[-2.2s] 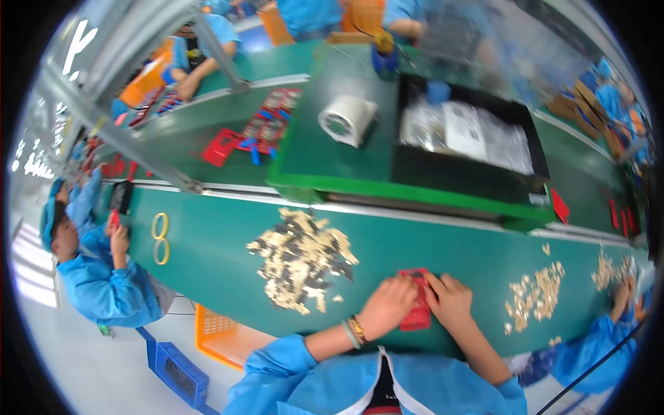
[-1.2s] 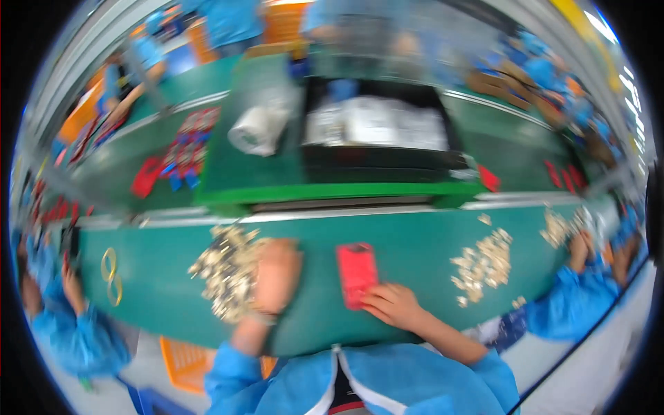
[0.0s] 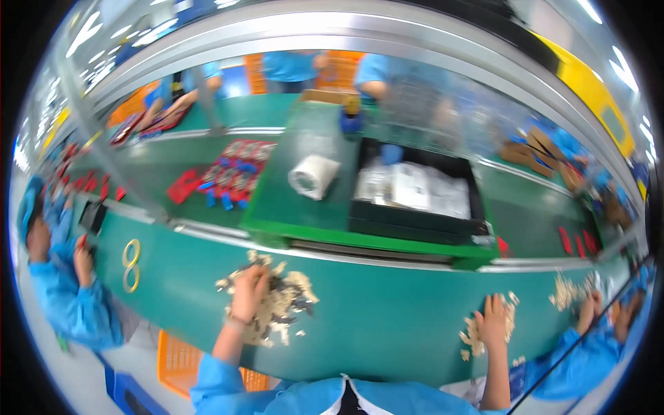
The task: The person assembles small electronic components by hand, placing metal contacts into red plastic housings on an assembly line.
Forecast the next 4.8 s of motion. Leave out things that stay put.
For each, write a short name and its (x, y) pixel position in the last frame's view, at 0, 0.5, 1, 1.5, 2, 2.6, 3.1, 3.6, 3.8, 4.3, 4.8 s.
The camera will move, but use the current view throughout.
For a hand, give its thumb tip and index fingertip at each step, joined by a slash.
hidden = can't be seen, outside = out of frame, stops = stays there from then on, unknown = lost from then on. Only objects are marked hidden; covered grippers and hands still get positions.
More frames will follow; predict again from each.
left hand: (264, 277)/(263, 274) (296, 303)/(295, 276) (282, 308)/(274, 281) (363, 333)/(365, 303) (382, 336)/(395, 308) (253, 293)/(249, 289) (253, 296)/(254, 286) (317, 310)/(310, 272) (361, 326)/(358, 277) (348, 311)/(355, 311) (358, 321)/(360, 318)
right hand: (475, 315)/(489, 296) (448, 316)/(461, 294) (464, 301)/(481, 284) (402, 316)/(416, 293) (377, 304)/(381, 283) (411, 310)/(420, 288) (400, 307)/(403, 288) (382, 310)/(380, 292) (367, 318)/(365, 308) (369, 307)/(373, 302) (376, 314)/(379, 310)

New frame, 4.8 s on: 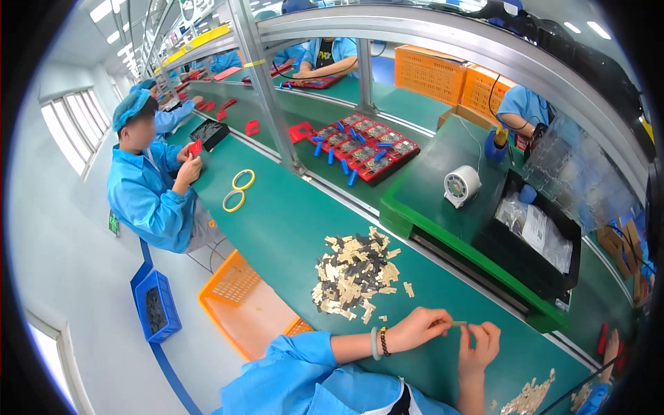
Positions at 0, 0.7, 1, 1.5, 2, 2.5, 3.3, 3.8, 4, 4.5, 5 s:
red plastic housing: hidden hidden (602, 329) (602, 329) (602, 329) (602, 329) (594, 325) (588, 336) (577, 347) (444, 347) (445, 343)
small black adhesive pad: (458, 324) hidden hidden hidden hidden hidden hidden hidden hidden hidden (466, 346)
left hand: (445, 328)/(447, 326) (443, 359)/(451, 352) (440, 351)/(447, 346) (442, 339)/(448, 333) (434, 356)/(457, 345) (379, 317)/(385, 282) (358, 277)/(356, 275) (359, 261)/(358, 259) (357, 256)/(356, 254) (392, 279)/(396, 273) (424, 347)/(424, 342)
right hand: (465, 328)/(471, 325) (501, 364)/(509, 362) (446, 356)/(457, 350) (459, 359)/(469, 358) (441, 360)/(453, 351) (493, 366)/(500, 361) (586, 344)/(600, 328) (582, 348)/(598, 329) (569, 362)/(590, 346) (437, 373)/(437, 366) (447, 362)/(465, 348)

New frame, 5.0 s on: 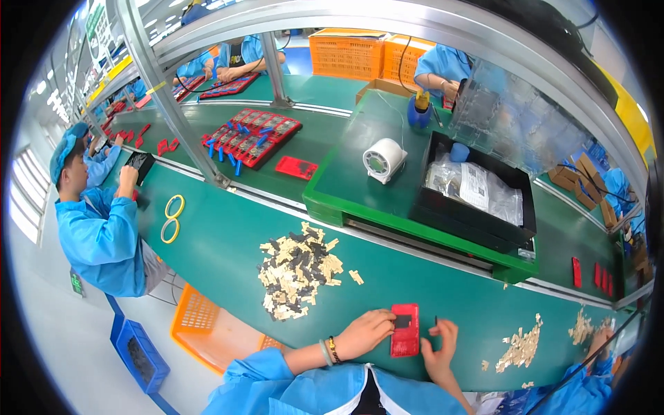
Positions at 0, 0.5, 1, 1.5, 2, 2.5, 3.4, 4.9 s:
red plastic housing: (405, 330) (412, 319) (415, 321) (413, 320) (416, 321) (411, 323) (475, 257) hidden
small black adhesive pad: (436, 321) (423, 304) (409, 304) (405, 305) (409, 307) hidden hidden hidden
left hand: (391, 333)/(390, 327) (387, 330)/(391, 323) (394, 334)/(398, 327) (395, 332)/(400, 323) (398, 329)/(403, 321) (401, 328)/(406, 320) (385, 294)/(390, 295) (398, 310)/(399, 308)
right hand: (421, 340)/(434, 323) (429, 305)/(429, 306) (414, 305)/(416, 308) (412, 305)/(414, 307) (414, 318)/(417, 308) (413, 321)/(417, 306) (465, 267)/(474, 254) (405, 311)/(406, 304)

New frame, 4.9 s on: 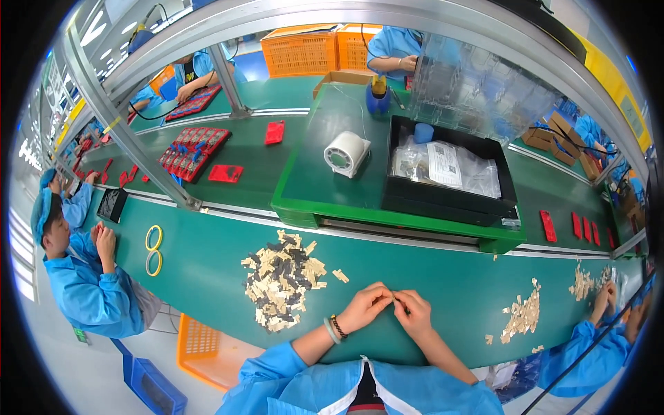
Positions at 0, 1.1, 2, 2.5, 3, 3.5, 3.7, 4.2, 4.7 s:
red plastic housing: (577, 225) (577, 225) (577, 225) (577, 225) (577, 225) (565, 218) (568, 223) (494, 276) (413, 305)
small black adhesive pad: (393, 297) (399, 315) hidden hidden hidden hidden hidden hidden (414, 284)
small beige backing paper: hidden (447, 292) (479, 310) stops
left hand: (389, 302)/(390, 299) (396, 323)/(397, 317) (380, 311)/(378, 309) (383, 306)/(387, 292) (404, 308)/(404, 279) (430, 315)/(432, 284) (397, 301)/(393, 276) (397, 314)/(405, 297) (404, 329)/(410, 305)
right hand: (396, 301)/(395, 294) (449, 292)/(448, 288) (382, 316)/(389, 310) (389, 308)/(391, 302) (510, 276)/(536, 257) (558, 242)/(564, 222) (560, 242)/(562, 222) (478, 312)/(476, 310) (418, 288)/(417, 285)

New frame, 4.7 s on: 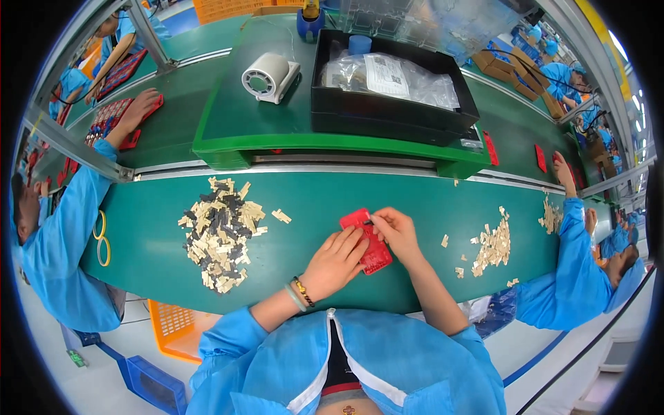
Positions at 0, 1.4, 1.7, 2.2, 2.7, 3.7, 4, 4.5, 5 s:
small black adhesive pad: (367, 216) (353, 213) (354, 221) (361, 210) (354, 212) (352, 216) (352, 215) (353, 216) hidden
left hand: (364, 268)/(366, 240) (361, 256)/(360, 232) (352, 232)/(349, 221) (350, 234)/(348, 217) (361, 257)/(359, 235) unknown
right hand: (372, 219)/(371, 217) (359, 211)/(359, 211) (362, 220)/(358, 217) stops

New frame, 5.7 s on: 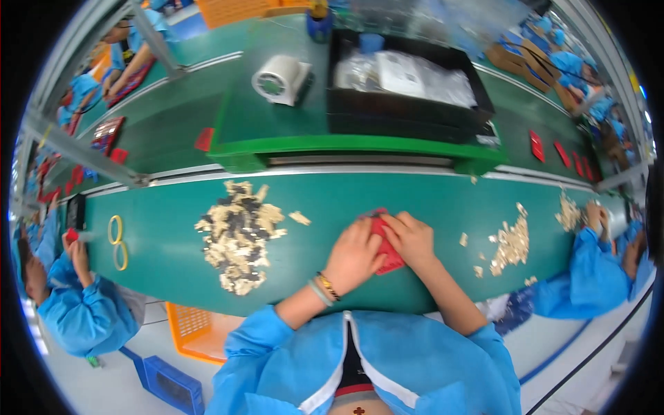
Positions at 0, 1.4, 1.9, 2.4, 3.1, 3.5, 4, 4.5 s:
red plastic housing: (536, 145) (536, 145) (536, 145) (536, 145) (523, 164) (430, 222) (373, 251) (373, 251)
left hand: (384, 257)/(374, 238) (234, 234)/(231, 228) (224, 233)/(223, 229) (227, 240)/(227, 230) (351, 219)/(353, 216) (350, 214)/(350, 214) (354, 217)/(356, 216) (362, 224)/(367, 220)
right hand: (387, 228)/(386, 216) (369, 165)/(373, 146) (384, 213)/(389, 188) (501, 182)/(507, 172) (508, 175)/(510, 166) (413, 255)/(412, 253) (365, 221)/(366, 204) (369, 223)/(368, 214)

